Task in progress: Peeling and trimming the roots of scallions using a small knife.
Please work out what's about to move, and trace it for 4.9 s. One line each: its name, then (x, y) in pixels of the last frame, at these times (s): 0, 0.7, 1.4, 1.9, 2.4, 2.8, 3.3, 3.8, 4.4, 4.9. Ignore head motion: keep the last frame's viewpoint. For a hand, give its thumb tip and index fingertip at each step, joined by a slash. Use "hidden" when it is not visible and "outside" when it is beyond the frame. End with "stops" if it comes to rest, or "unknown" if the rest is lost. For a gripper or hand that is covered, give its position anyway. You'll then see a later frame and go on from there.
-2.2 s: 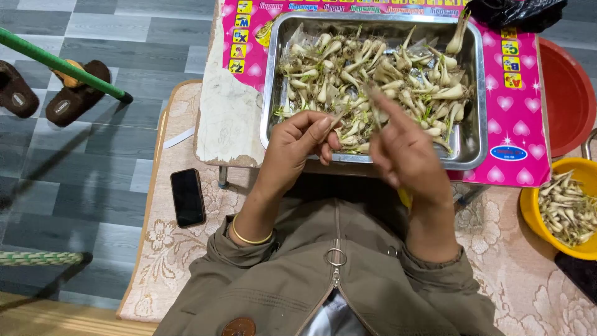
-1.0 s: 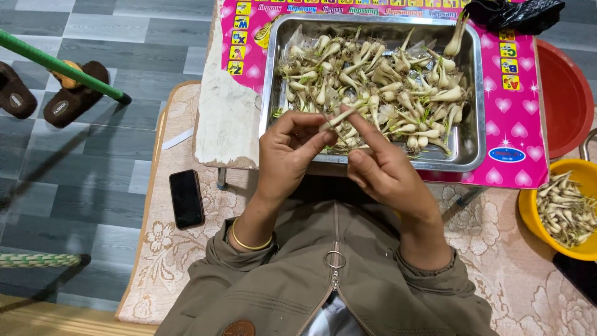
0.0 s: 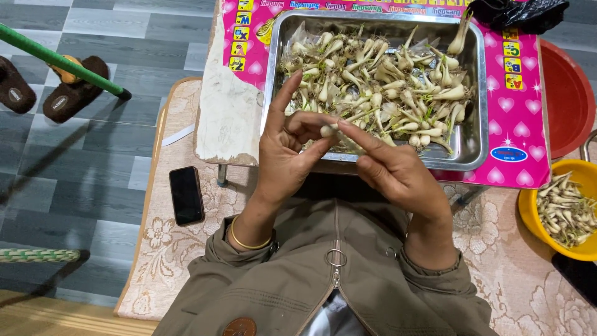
small knife with yellow handle: (363, 155) (379, 145) (353, 158) (356, 162) (413, 133) (385, 140) (369, 152) (351, 149) (348, 136) (373, 129)
slender white scallion bulb: (330, 130) (337, 128) (340, 128) (339, 127) (333, 121) (330, 120) (330, 123) (327, 123) (331, 109) (332, 92)
left hand: (337, 138)/(293, 75) (339, 139)/(294, 72) (333, 139)/(287, 69) (328, 137)/(285, 69) (331, 135)/(293, 74) (325, 127)/(321, 102) (334, 127)/(336, 114) (329, 124)/(332, 116) (331, 108)/(331, 109) (325, 96)/(334, 86)
right hand: (363, 162)/(343, 126) (373, 152)/(352, 112) (354, 166)/(338, 129) (358, 172)/(348, 131) (418, 116)/(424, 77) (390, 132)/(376, 96) (366, 144)/(354, 108) (351, 152)/(343, 110) (344, 130)/(339, 99) (361, 103)/(361, 63)

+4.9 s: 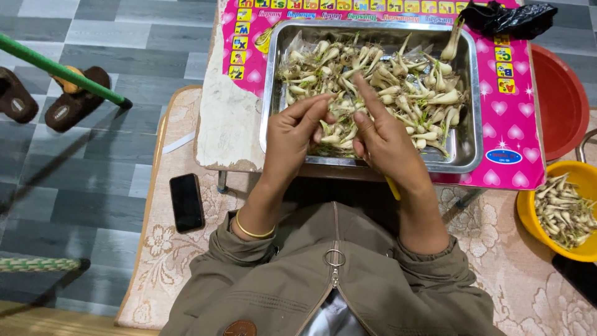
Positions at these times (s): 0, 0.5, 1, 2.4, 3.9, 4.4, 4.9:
small knife with yellow handle: (369, 135) (377, 123) hidden (360, 139) (341, 146) (369, 146) (361, 151)
plump white scallion bulb with green stem: hidden hidden hidden (309, 120) (321, 110) (329, 116) (320, 120)
left hand: (322, 104)/(331, 95) (317, 96)/(323, 76) (327, 103)/(332, 100) (307, 117)/(305, 114) (325, 115)/(326, 99) (321, 122)/(327, 109) (320, 122)/(327, 115)
right hand: (357, 111)/(356, 72) (371, 95)/(358, 69) (484, 66)/(480, 65) (332, 126)/(332, 120) (338, 146)/(334, 101) (365, 138)/(345, 113) (356, 149)/(332, 124)

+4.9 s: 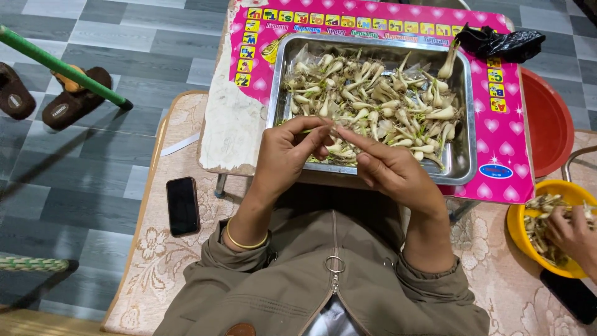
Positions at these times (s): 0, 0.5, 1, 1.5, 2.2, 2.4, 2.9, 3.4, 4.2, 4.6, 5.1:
small knife with yellow handle: (364, 159) (365, 160) (384, 148) (354, 156) (363, 165) (354, 163) (373, 155) (356, 155) (350, 154) (380, 148) (364, 139)
right hand: (359, 156)/(337, 131) (363, 151)/(343, 133) (382, 124)/(368, 100) (347, 159)/(331, 125) (367, 160)/(352, 120) (356, 159)/(351, 115) (379, 142)/(367, 99) (355, 157)/(335, 128) (347, 156)/(332, 127) (379, 133)/(364, 105) (344, 133)/(345, 125)

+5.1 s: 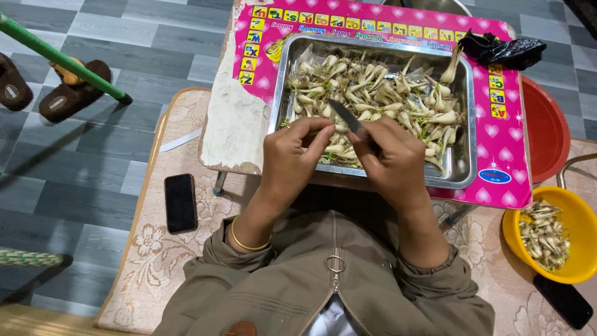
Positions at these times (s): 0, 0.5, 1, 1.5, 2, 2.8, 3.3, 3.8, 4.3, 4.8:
small knife with yellow handle: (368, 140) (348, 133) (367, 156) (372, 150) (375, 150) (371, 137) (351, 139) (365, 143) (350, 144) (385, 147)
left hand: (331, 127)/(332, 123) (329, 132)/(327, 133) (329, 128)/(328, 117) (335, 134)/(333, 124) (337, 131)/(338, 123) (341, 130)/(340, 119) (339, 133)/(338, 132) (339, 131)/(339, 124) (336, 133)/(336, 133) (334, 130)/(337, 110)
right hand: (348, 133)/(350, 125) (351, 138)/(352, 133) (356, 154)/(360, 105) (379, 138)/(361, 114) (370, 125)/(359, 103) (369, 133)/(369, 123) (349, 142)/(343, 114) (361, 142)/(367, 114) (349, 150)/(343, 122) (379, 129)/(372, 107)

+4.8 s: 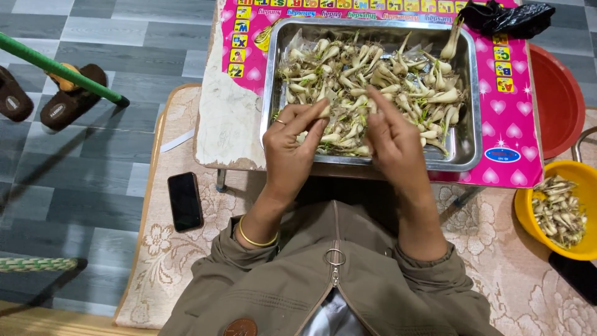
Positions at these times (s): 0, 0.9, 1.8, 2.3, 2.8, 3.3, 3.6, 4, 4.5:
small knife with yellow handle: (382, 133) (348, 133) (346, 129) (384, 100) (346, 131) (347, 115) (372, 104) (349, 127) (353, 127)
left hand: (326, 120)/(327, 99) (322, 118)/(320, 108) (329, 119)/(326, 115) (326, 107)/(325, 94) (315, 108)/(322, 98) (322, 116)/(330, 103) (314, 108)/(326, 102) (320, 115)/(327, 108) (320, 112)/(327, 103)
right hand: (374, 115)/(366, 92) (341, 135)/(333, 101) (338, 130)/(331, 102) (383, 90)/(374, 111) (344, 129)/(347, 87) (346, 117)/(339, 90) (367, 98)/(361, 105) (341, 131)/(335, 94) (352, 126)/(350, 85)

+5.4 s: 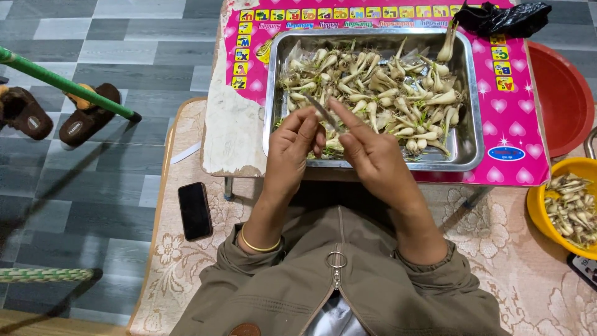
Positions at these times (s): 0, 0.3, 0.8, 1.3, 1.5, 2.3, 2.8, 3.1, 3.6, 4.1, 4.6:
small knife with yellow handle: (342, 135) (342, 137) (343, 140) (338, 133) (343, 122) (331, 133) (356, 134) (370, 138) (365, 149) (350, 145) (346, 139)
plump white scallion bulb with green stem: (316, 114) (325, 121) (320, 112) (322, 118) (323, 118) (311, 113) (332, 108) (330, 117) (333, 121) (326, 126) (334, 135)
left hand: (311, 119)/(321, 110) (321, 123)/(322, 109) (320, 119)/(319, 103) (320, 126)/(317, 113) (326, 122)/(327, 109) (308, 114)/(316, 105) (323, 119)/(329, 102) (328, 123)/(334, 110) (330, 130)/(338, 120) (326, 131)/(327, 124) (332, 138)/(333, 137)
right hand: (344, 136)/(331, 101) (342, 135)/(328, 107) (343, 142)/(333, 104) (335, 138)/(327, 105) (341, 120)/(332, 91) (332, 136)/(326, 103) (355, 124)/(340, 98) (366, 124)/(353, 95) (361, 143)/(341, 121) (344, 149)/(331, 115) (345, 145)/(336, 123)

